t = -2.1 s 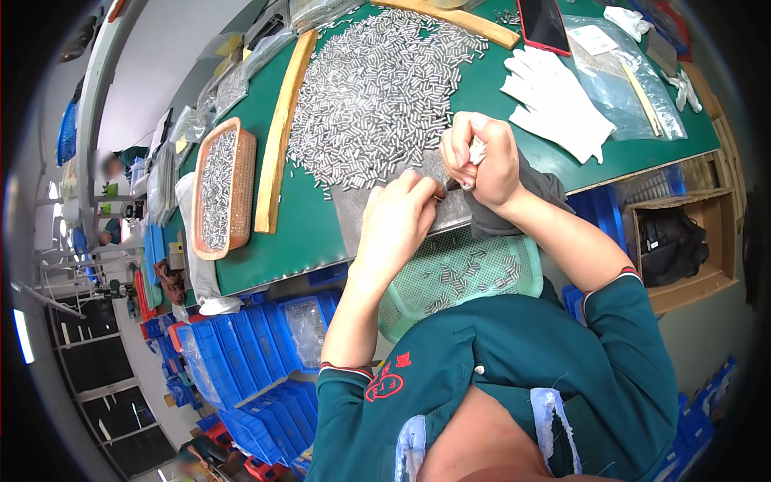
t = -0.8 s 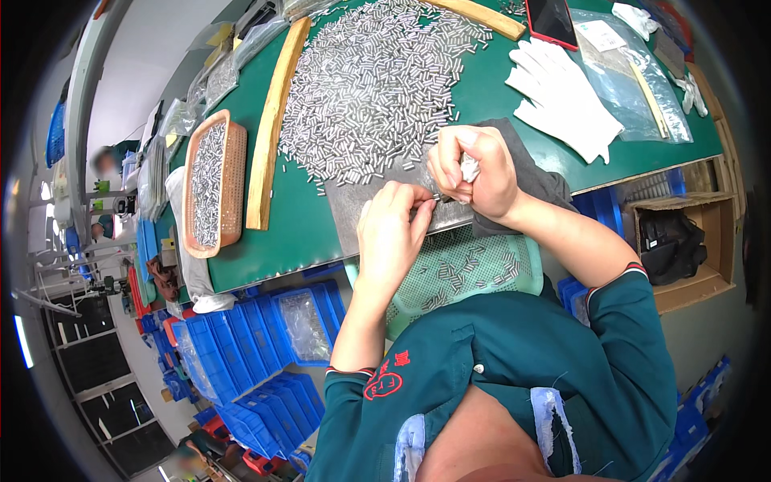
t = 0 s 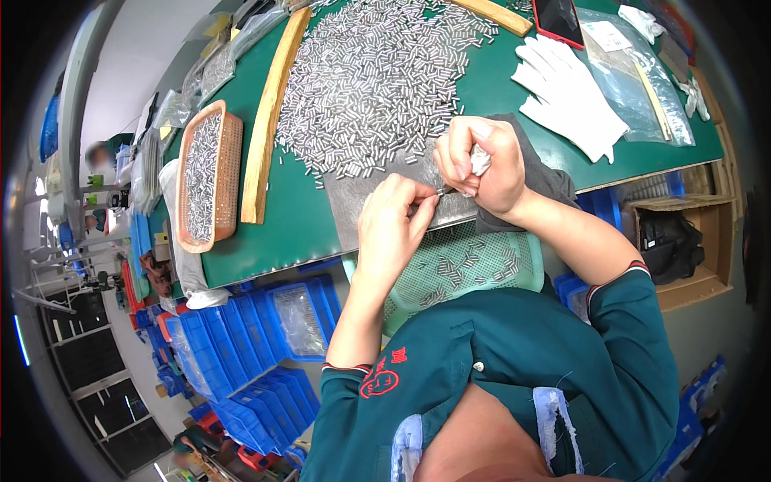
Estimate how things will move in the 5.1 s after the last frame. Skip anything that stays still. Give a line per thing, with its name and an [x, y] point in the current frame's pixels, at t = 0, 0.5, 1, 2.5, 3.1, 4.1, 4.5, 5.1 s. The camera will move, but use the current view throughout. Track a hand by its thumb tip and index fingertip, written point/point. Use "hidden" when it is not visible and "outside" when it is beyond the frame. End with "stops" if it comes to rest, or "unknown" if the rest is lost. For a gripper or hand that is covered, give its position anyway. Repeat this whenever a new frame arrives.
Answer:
small silver metal cylinder: [438, 193] [446, 208] hidden hidden hidden hidden hidden hidden
small silver metal cylinder: hidden hidden [429, 178] [439, 188] [442, 192] hidden hidden hidden
left hand: [433, 201]/[426, 199] [437, 215]/[429, 211] [419, 182]/[413, 176] [434, 197]/[429, 189] [426, 196]/[426, 189] [436, 199]/[428, 197] [437, 198]/[428, 197] [414, 158]/[410, 150]
right hand: [476, 124]/[469, 169] [473, 116]/[468, 165] [481, 114]/[472, 163] [487, 112]/[478, 158] [484, 110]/[477, 158] [486, 119]/[478, 166] [479, 135]/[471, 177] [485, 120]/[476, 167]

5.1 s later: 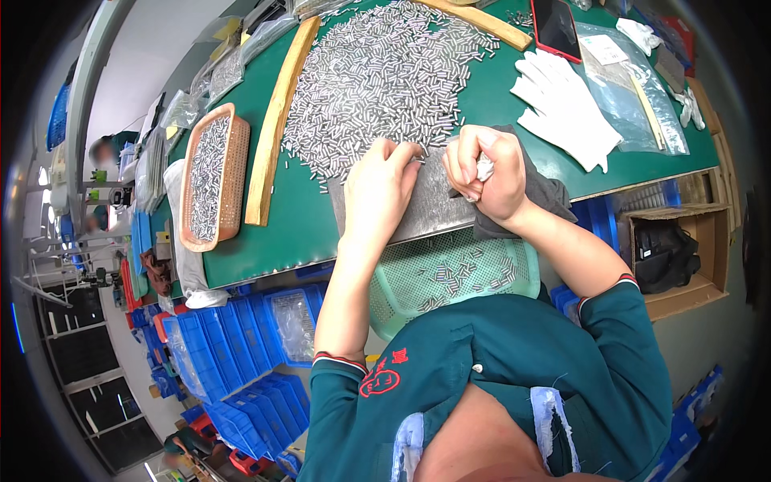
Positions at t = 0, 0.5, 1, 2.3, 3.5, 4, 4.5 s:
metal blade tool with white cloth-wrapped handle: [476, 182] [474, 182] [477, 179] [474, 180] [469, 176] [561, 157] [516, 156]
small silver metal cylinder: [420, 159] [442, 194] hidden hidden hidden hidden hidden
left hand: [416, 166]/[412, 158] [434, 199]/[427, 197] unknown
right hand: [484, 130]/[475, 174] [480, 136]/[467, 177] [484, 131]/[477, 173] [480, 127]/[473, 172] [481, 125]/[470, 168] [627, 114]/[608, 151] [549, 103]/[544, 136]

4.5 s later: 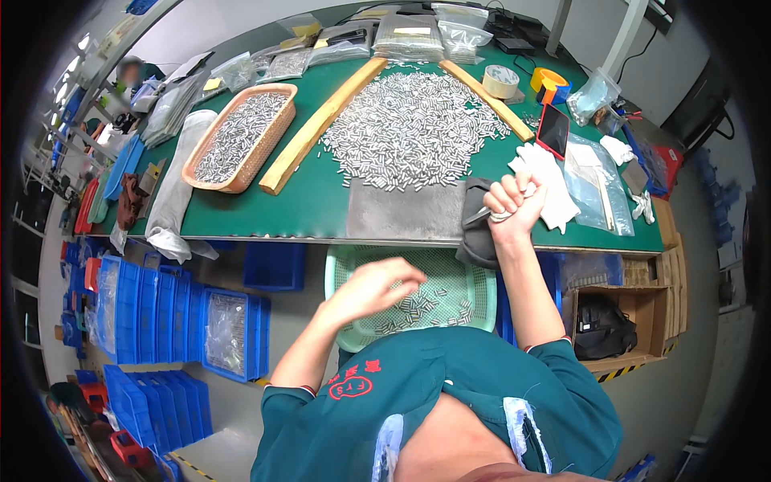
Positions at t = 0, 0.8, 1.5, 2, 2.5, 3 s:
left hand: [414, 289]/[419, 280] [436, 154]/[432, 151] [392, 154]/[388, 132] [371, 136]/[370, 118] [365, 143]/[369, 132] [374, 149]/[382, 141]

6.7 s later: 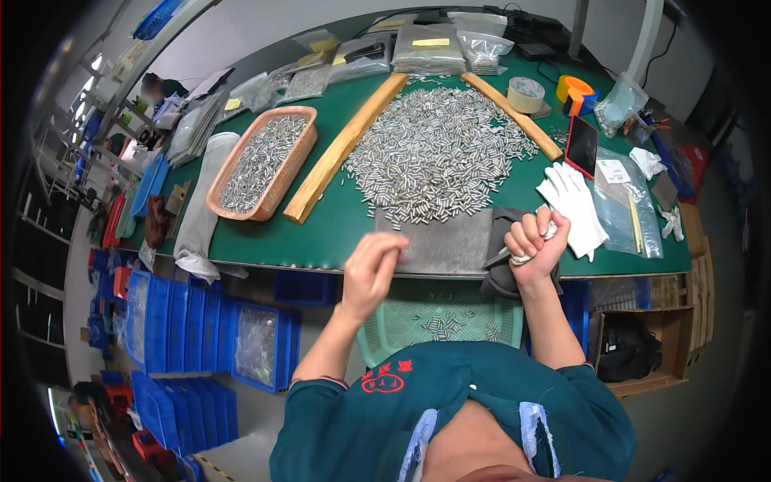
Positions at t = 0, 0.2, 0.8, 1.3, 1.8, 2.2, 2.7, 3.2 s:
metal blade tool with white cloth-wrapped handle: hidden [522, 246] [523, 247] [522, 242] [521, 236] [524, 239] [491, 229] [501, 217]
small silver metal cylinder: hidden hidden hidden [398, 229] [435, 241] [431, 227] stops
left hand: [396, 247]/[406, 240] [415, 303]/[417, 297] [371, 243]/[374, 235] [395, 230]/[393, 226] [430, 246]/[427, 240] [386, 244]/[387, 246] [336, 266]/[348, 264] [390, 195]/[390, 188]

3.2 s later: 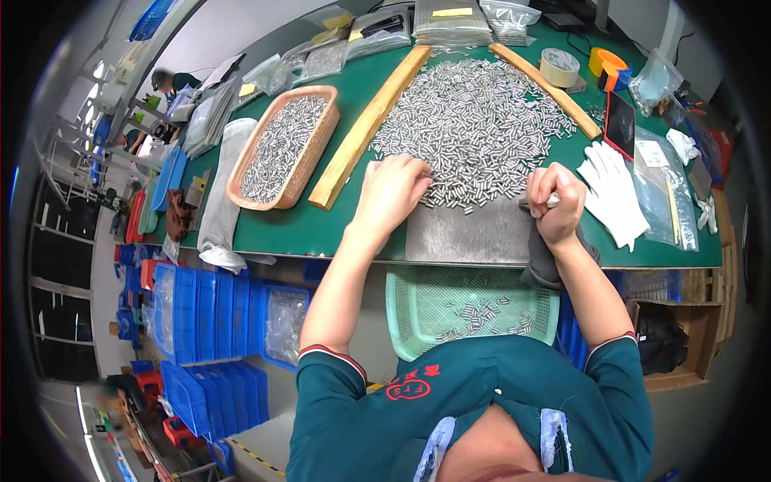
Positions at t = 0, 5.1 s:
left hand: [422, 177]/[421, 169] [446, 154]/[443, 146]
right hand: [560, 174]/[542, 199] [571, 149]/[561, 179]

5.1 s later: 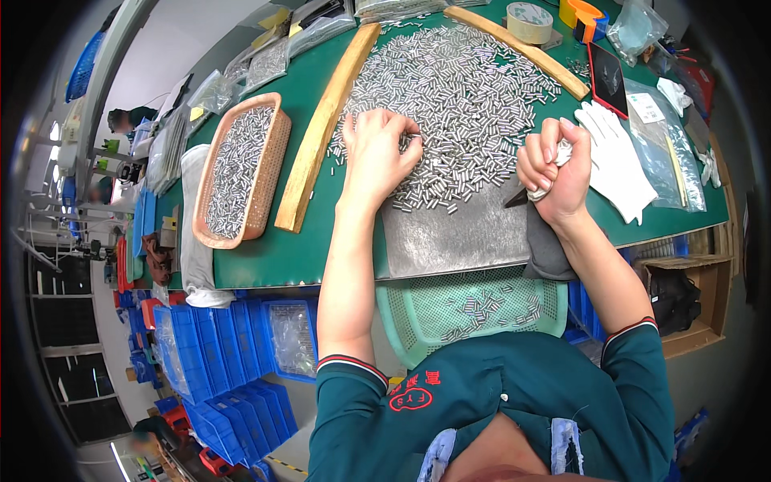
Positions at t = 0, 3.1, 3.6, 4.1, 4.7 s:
left hand: [417, 141]/[412, 132] [397, 156]/[395, 133] [397, 137]/[394, 130] [397, 135]/[398, 123] [404, 153]/[403, 138]

